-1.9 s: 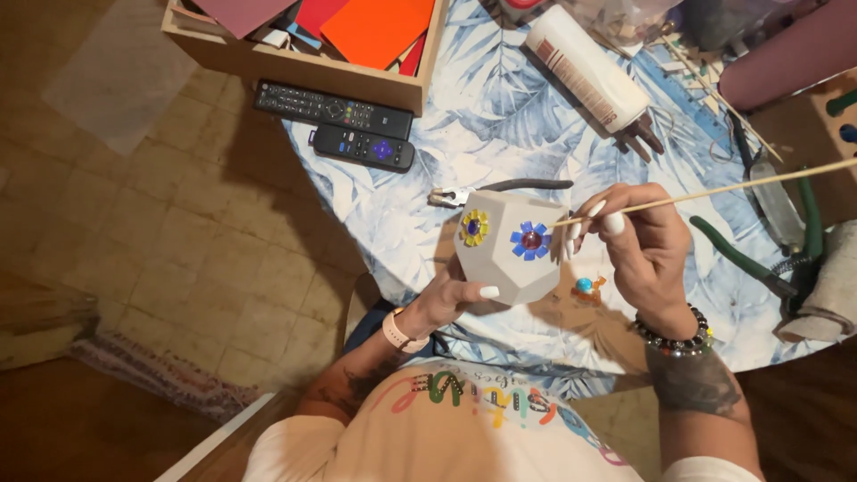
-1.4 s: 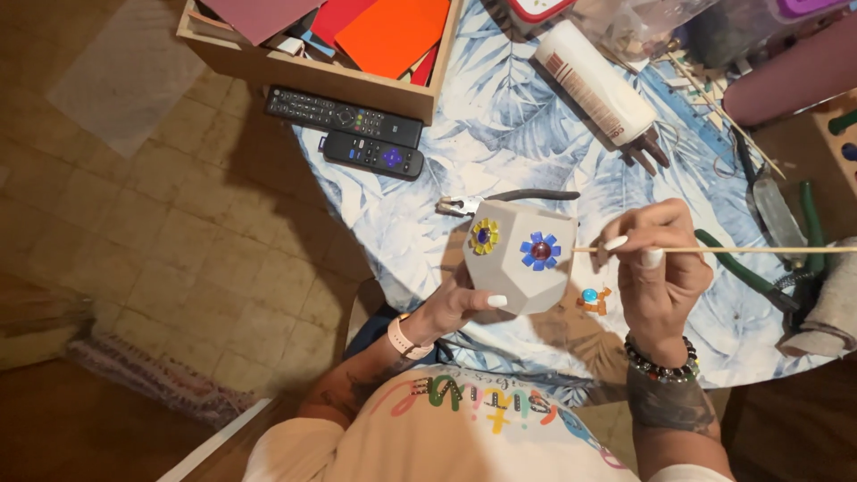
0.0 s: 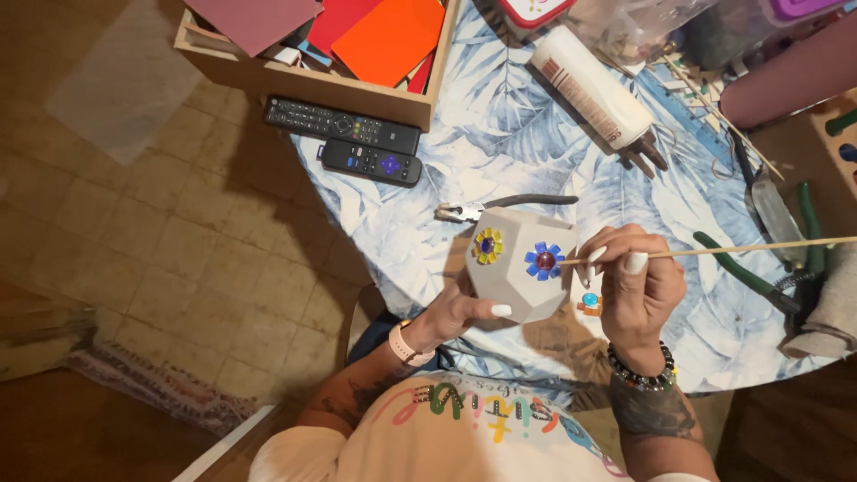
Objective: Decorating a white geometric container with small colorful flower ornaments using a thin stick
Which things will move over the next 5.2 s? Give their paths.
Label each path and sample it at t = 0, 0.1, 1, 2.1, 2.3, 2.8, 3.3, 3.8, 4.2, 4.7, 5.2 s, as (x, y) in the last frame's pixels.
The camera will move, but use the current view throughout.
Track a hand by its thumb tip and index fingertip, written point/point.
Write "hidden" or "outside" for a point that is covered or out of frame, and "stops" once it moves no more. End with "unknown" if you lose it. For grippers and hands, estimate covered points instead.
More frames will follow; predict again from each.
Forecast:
long thin wooden stick: (710, 250) (709, 249) (708, 237) (701, 242) (701, 244) (720, 268) (714, 298) (699, 298) (698, 298) (696, 296) (695, 303)
right hand: (640, 251)/(598, 260) (637, 247)/(596, 256) (632, 246)/(594, 255) (634, 249)/(597, 256) (635, 247)/(598, 256) (635, 251)/(605, 250) (611, 263)/(584, 256) (601, 261)/(574, 254) stops

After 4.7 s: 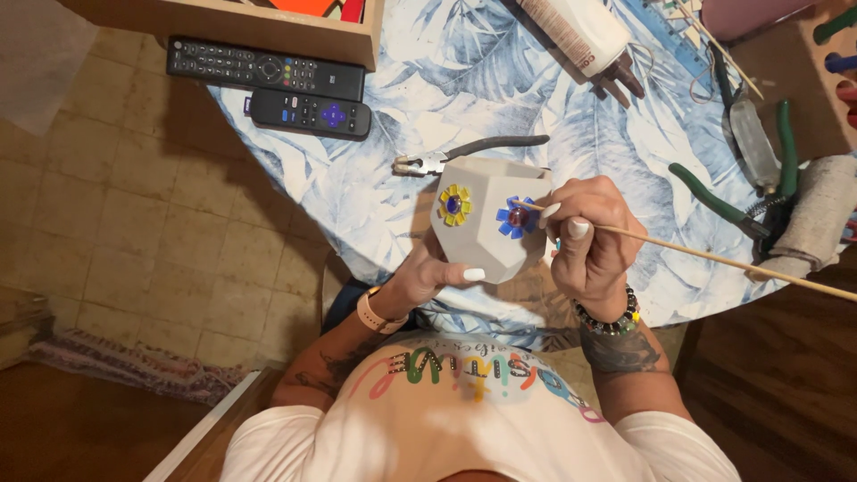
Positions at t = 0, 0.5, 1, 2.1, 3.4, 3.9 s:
long thin wooden stick: (688, 250) (687, 259) (685, 257) (682, 270) (713, 268) (700, 258)
right hand: (583, 221)/(552, 214) (577, 222)/(548, 213) (584, 224)/(551, 215) (570, 230)/(547, 222) (607, 233)/(569, 226) (604, 234)/(571, 227)

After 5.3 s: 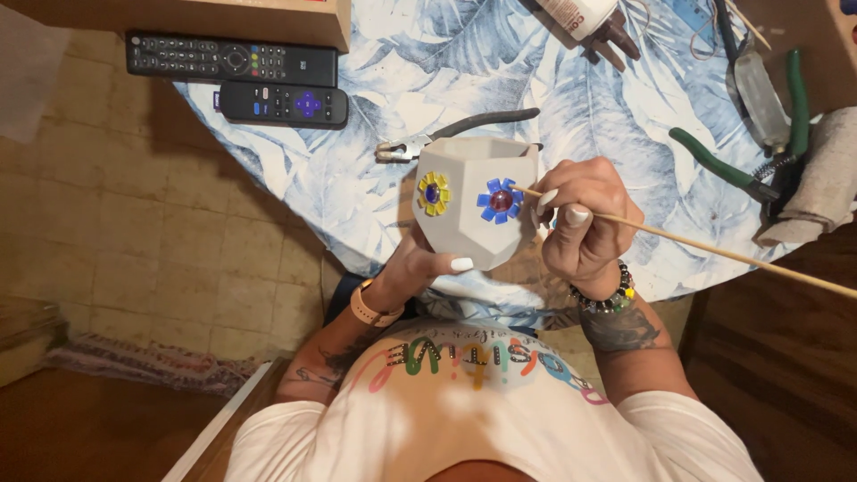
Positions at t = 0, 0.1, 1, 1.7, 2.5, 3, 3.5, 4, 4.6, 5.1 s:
long thin wooden stick: (688, 241) (686, 247) (684, 255) (679, 264) (703, 243) (692, 235) (690, 232) (688, 248) (689, 249) (687, 264)
right hand: (582, 212)/(550, 206) (577, 215)/(547, 208) (570, 213)/(543, 205) (569, 216)/(544, 207) (600, 217)/(561, 219) (602, 214)/(564, 216) (601, 210)/(566, 207) (592, 219)/(556, 218) (593, 220)/(556, 219) (588, 237)/(551, 235)

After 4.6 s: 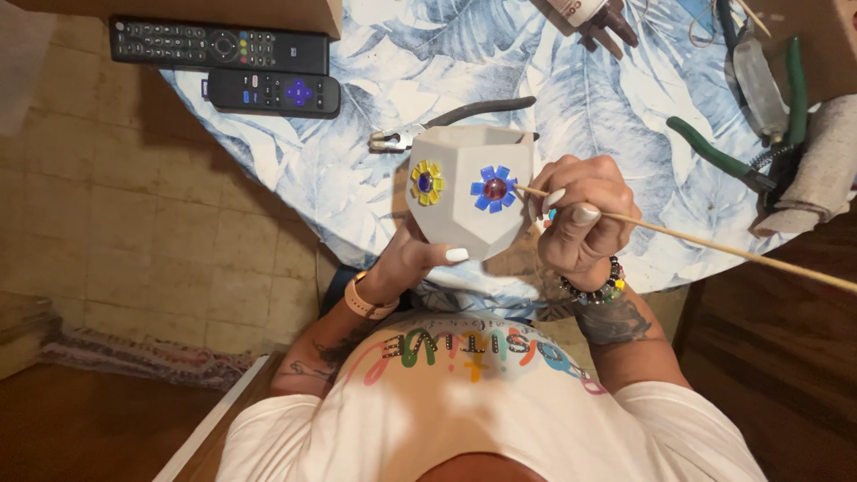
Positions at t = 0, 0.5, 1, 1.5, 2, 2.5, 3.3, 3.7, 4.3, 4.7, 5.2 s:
long thin wooden stick: (688, 237) (687, 252) (686, 269) (716, 258) (685, 323) (682, 333) (674, 345) (660, 350) (670, 344) (662, 346) (657, 344)
left hand: (472, 256)/(479, 184) (472, 260)/(477, 188) (472, 260)/(473, 187) (466, 257)/(477, 199) (473, 269)/(474, 202) (470, 269)/(473, 206) (471, 271)/(472, 202) (470, 268)/(469, 196) (471, 268)/(476, 197) (472, 267)/(473, 192) (474, 268)/(475, 188)
right hand: (591, 209)/(553, 208) (585, 225)/(548, 224) (580, 231)/(543, 231) (673, 249)/(644, 240) (578, 272)/(535, 257) (576, 264)/(542, 245) (563, 267)/(533, 244) (557, 266)/(528, 244) (557, 270)/(525, 250) (549, 264)/(520, 244) (545, 263)/(516, 239)

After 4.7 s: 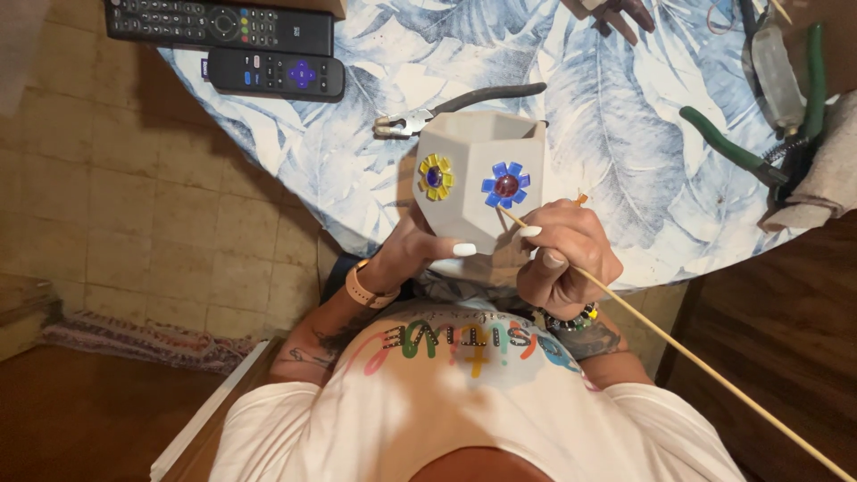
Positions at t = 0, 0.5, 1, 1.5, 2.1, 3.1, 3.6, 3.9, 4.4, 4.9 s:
long thin wooden stick: (672, 343) (668, 341) (667, 343) (642, 345) (652, 343) (648, 338) (631, 339) (632, 338) (650, 332) (630, 333)
right hand: (559, 257)/(528, 236) (555, 256)/(524, 231) (548, 255)/(525, 230) (536, 256)/(517, 235) (549, 262)/(521, 237) (550, 258)/(522, 234) (540, 255)/(517, 231) (536, 253)/(517, 230) (552, 251)/(526, 227) (539, 250)/(516, 224)

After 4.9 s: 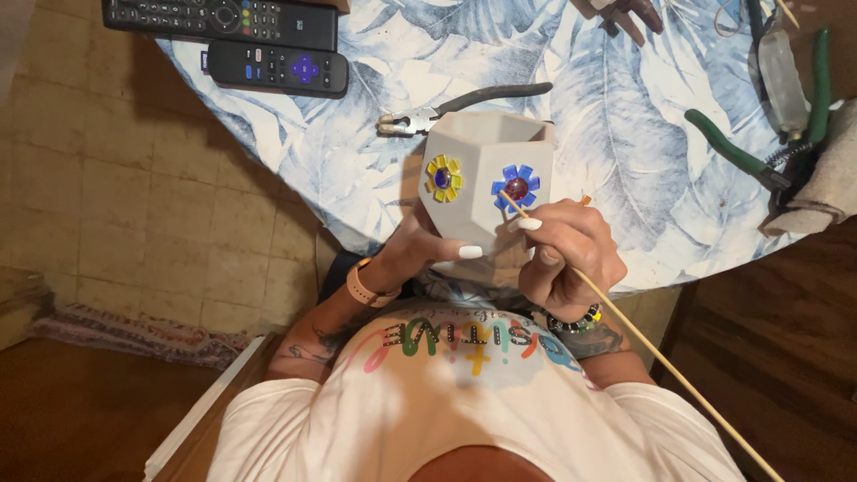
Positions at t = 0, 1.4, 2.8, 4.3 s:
long thin wooden stick: (644, 339) (654, 337) (781, 195) (785, 229)
right hand: (552, 253)/(528, 226) (545, 254)/(522, 228) (690, 221)/(641, 248) (732, 248)/(665, 246)

